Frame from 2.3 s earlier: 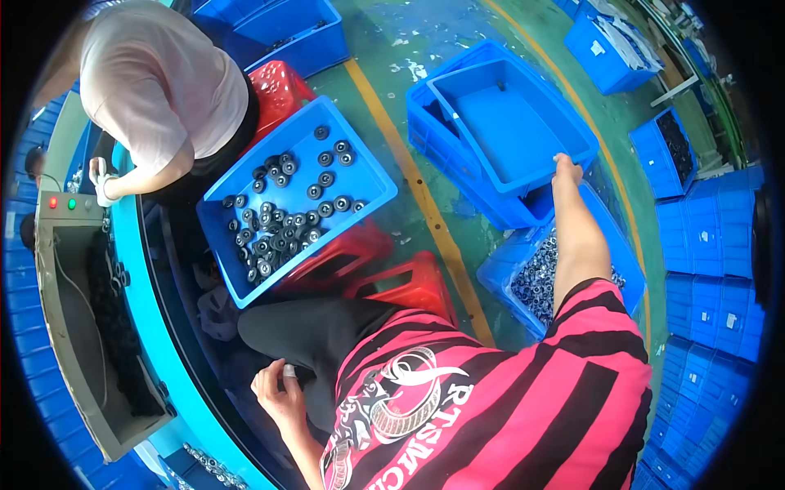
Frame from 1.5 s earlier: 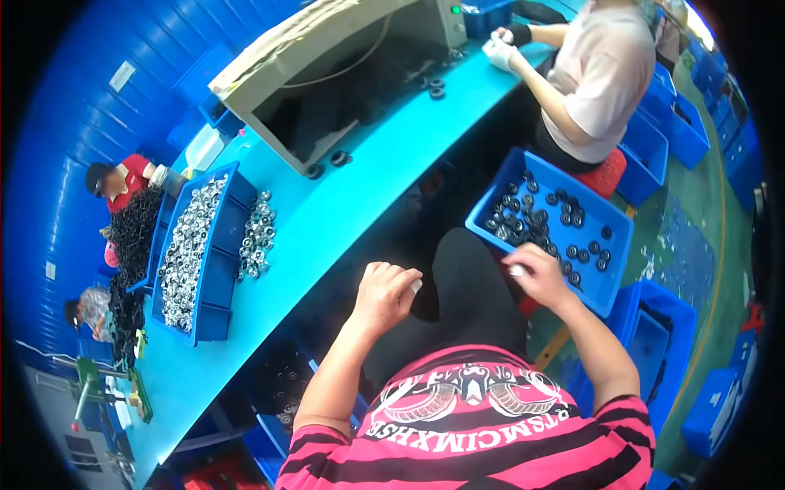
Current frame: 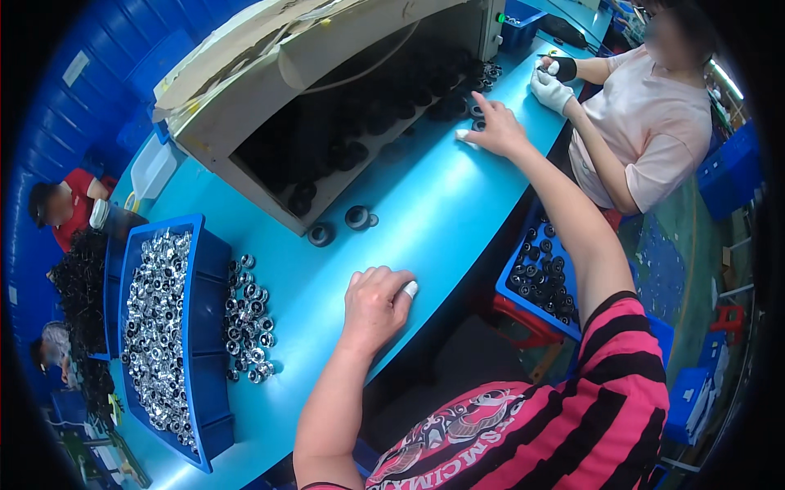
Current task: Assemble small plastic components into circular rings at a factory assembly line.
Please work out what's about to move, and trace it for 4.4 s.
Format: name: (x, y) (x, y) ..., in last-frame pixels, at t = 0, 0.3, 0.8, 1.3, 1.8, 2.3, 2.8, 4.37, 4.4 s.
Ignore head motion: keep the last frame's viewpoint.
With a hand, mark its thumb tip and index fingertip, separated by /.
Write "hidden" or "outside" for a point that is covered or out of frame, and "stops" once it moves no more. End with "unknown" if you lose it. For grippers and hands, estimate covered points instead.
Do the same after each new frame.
black rubber ring: (476, 110) (439, 117) (438, 117) (415, 99) hidden hidden hidden hidden hidden
black rubber ring: (357, 218) (357, 218) (357, 218) (357, 218) (356, 219) (313, 166) hidden hidden hidden
black rubber ring: (320, 234) (320, 234) (320, 234) (320, 234) (320, 234) (320, 234) (320, 231) (338, 278) (337, 277)
left hand: (406, 290)/(408, 283) (407, 291)/(408, 285) (409, 292)/(409, 286) (409, 294)/(410, 287) (405, 297)/(410, 287) (403, 292)/(404, 283) (406, 291)/(408, 283) (313, 253)/(348, 266) (311, 252)/(348, 266)
right hand: (463, 136)/(475, 98) (430, 130)/(436, 104) (431, 130)/(430, 106) (404, 108)/(405, 93) (364, 239)/(349, 207) (309, 180)/(303, 153) (326, 241)/(322, 221) (314, 97)/(330, 80) (317, 86)/(336, 66)

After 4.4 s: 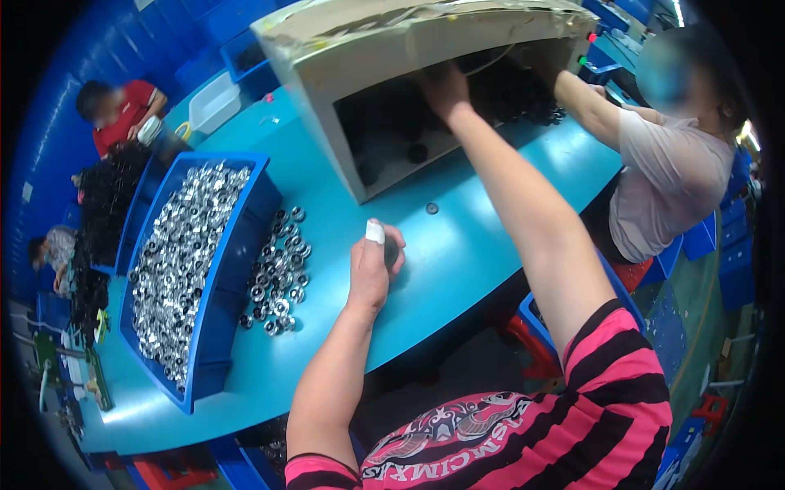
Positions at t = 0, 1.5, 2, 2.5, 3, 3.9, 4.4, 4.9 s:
black rubber ring: (390, 251) (361, 249) hidden hidden hidden hidden (356, 316) (356, 316)
black rubber ring: hidden hidden hidden hidden hidden (387, 204) (349, 263) (336, 281)
left hand: (374, 220)/(402, 244) (326, 227)/(355, 211) (360, 232)/(374, 221) (385, 242)/(401, 239) (397, 243)/(406, 240) (374, 234)/(376, 217) (359, 269)/(345, 247) (343, 287)/(328, 259)
right hand: (410, 73)/(429, 61) (373, 262)/(367, 255) (404, 110)/(402, 95) (319, 101)/(313, 89) (321, 102)/(315, 78) (400, 215)/(392, 191) (380, 268)/(356, 248) (306, 219)/(286, 211)

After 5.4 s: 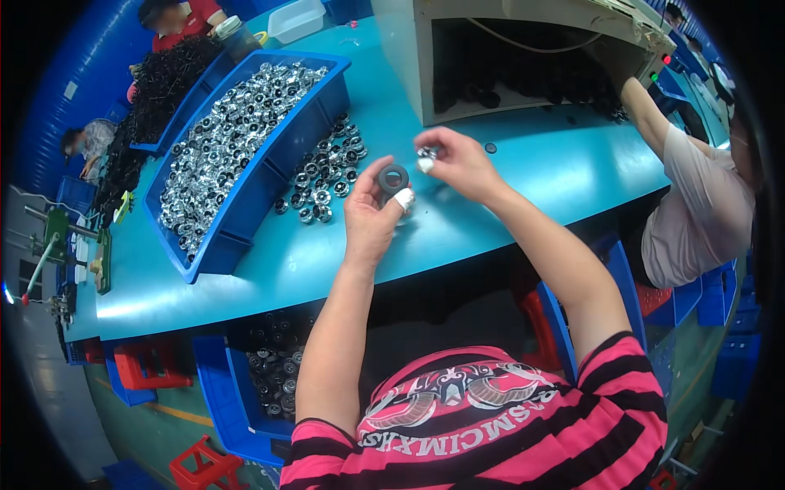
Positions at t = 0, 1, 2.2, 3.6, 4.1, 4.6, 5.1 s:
black rubber ring: (392, 179) (416, 285) (408, 322) (414, 326) (406, 330) (403, 329) (412, 323)
chrome wheel hub: (428, 153) (444, 300) (437, 318) (423, 329) (408, 332) (404, 331) (413, 324)
left hand: (410, 193)/(392, 159) (433, 302)/(417, 261) (384, 326)/(409, 305) (407, 335)/(417, 310) (411, 335)/(409, 314) (409, 327)/(403, 313) (408, 327)/(411, 306)
right hand: (422, 166)/(418, 150) (443, 305)/(429, 292) (436, 331)/(433, 307) (431, 336)/(425, 325) (425, 345)/(414, 320) (421, 351)/(409, 326) (430, 331)/(418, 319)

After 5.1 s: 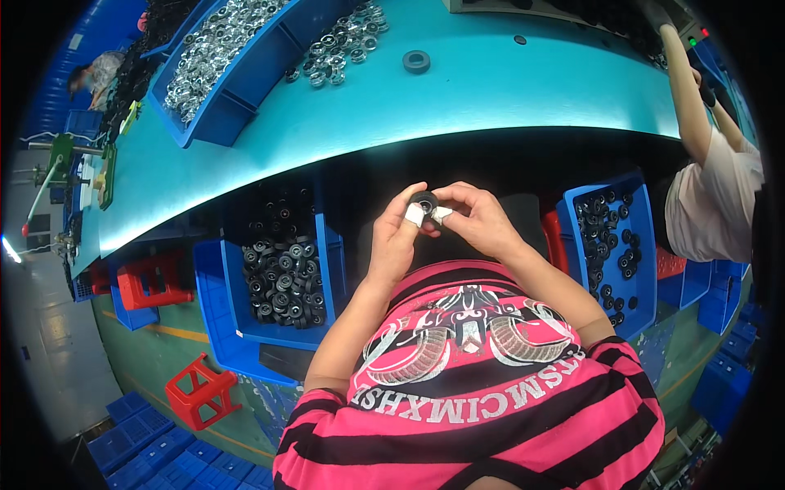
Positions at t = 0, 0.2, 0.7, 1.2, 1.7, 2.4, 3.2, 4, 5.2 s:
black rubber ring: (416, 61) (416, 61) (416, 61) (416, 61) (416, 61) (392, 115) (373, 192) (393, 197) (411, 202)
chrome wheel hub: hidden hidden hidden hidden hidden hidden (376, 51) (438, 193) (421, 206)
left hand: (418, 208)/(424, 186) (418, 211)/(422, 187) (403, 214)/(403, 189) (282, 271)/(272, 257) (401, 228)/(406, 207) (386, 190)/(388, 164) (347, 191)/(370, 166) (410, 210)/(386, 175) (411, 214)/(416, 185)
right hand: (442, 216)/(430, 201) (441, 210)/(427, 200) (433, 205)/(421, 194) (480, 15)/outside (475, 11)/outside (405, 132)/(386, 104) (372, 63)/(363, 49) (439, 205)/(430, 183) (432, 213)/(428, 197)

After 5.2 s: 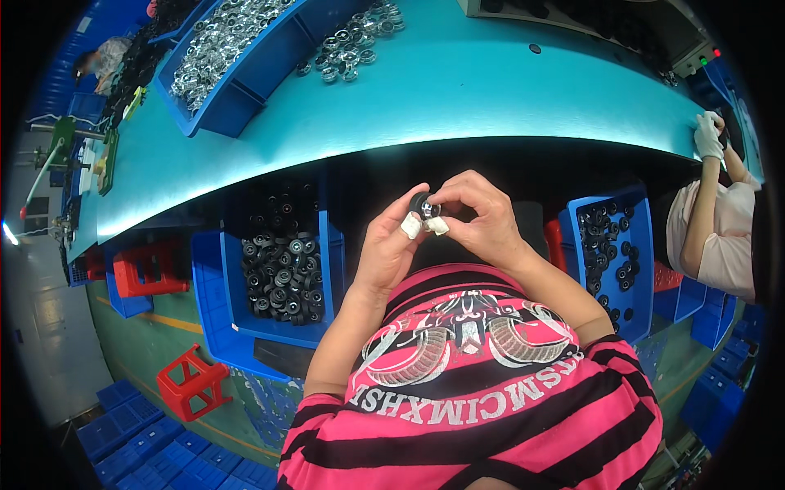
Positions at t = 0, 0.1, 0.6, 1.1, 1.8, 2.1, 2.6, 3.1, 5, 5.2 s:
black rubber ring: (420, 205) (420, 204) (412, 206) (414, 204) (423, 207) (428, 206) (420, 209) (405, 215) hidden hidden
chrome wheel hub: (429, 209) (431, 210) (413, 209) (415, 206) (424, 210) (429, 206) (419, 210) (407, 213) hidden hidden
left hand: (419, 216)/(424, 188) (425, 216)/(427, 188) (411, 204)/(417, 191) (415, 205)/(419, 186) (425, 213)/(425, 191) (418, 211)/(425, 190) (407, 208)/(413, 190) (390, 210)/(398, 198) (392, 199)/(418, 178) (430, 216)/(408, 185)
right hand: (440, 217)/(437, 201) (440, 217)/(435, 202) (437, 227)/(424, 192) (435, 223)/(424, 196) (445, 214)/(432, 195) (447, 208)/(432, 194) (434, 213)/(424, 201) (435, 204)/(426, 198) (443, 175)/(436, 140) (393, 72)/(391, 50)

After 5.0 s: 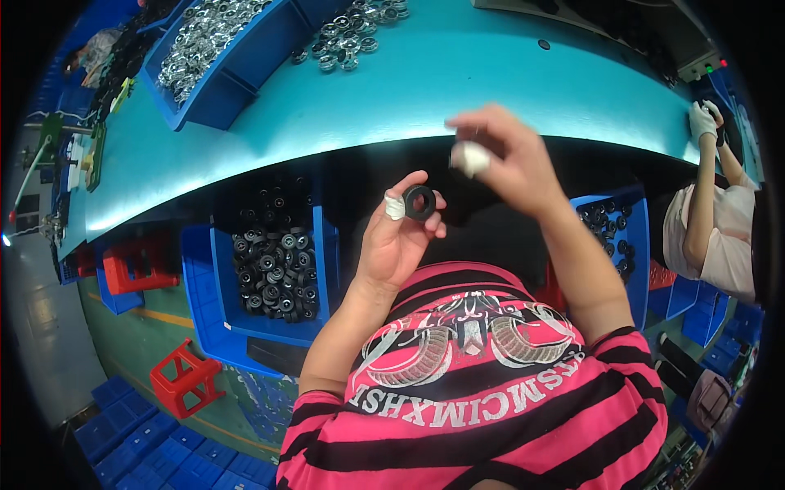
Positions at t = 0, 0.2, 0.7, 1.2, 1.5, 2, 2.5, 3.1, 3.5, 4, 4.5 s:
black rubber ring: (418, 202) (413, 205) (403, 207) (388, 193) (400, 191) (431, 193) (413, 161) (448, 150) (434, 156) (417, 163) (414, 169)
chrome wheel hub: hidden hidden (370, 48) (397, 48) (437, 163) (445, 197) (417, 163) (417, 164) (417, 164) stops
left hand: (394, 198)/(422, 175) (434, 215)/(412, 183) (422, 213)/(402, 187) (359, 191)/(395, 173) (371, 187)/(408, 170) (419, 196)/(434, 174) (466, 152)/(465, 138) (498, 159)/(495, 144) (485, 164)/(484, 147) (442, 168)/(443, 150) (431, 172)/(429, 152)
right hand: (450, 174)/(444, 136) (398, 62)/(396, 39) (367, 59)/(357, 45) (395, 59)/(385, 38) (438, 174)/(428, 142) (450, 210)/(448, 186) (421, 165)/(417, 154) (423, 145)/(422, 130) (399, 150)/(393, 153) (423, 171)/(418, 174) (414, 173)/(416, 172)

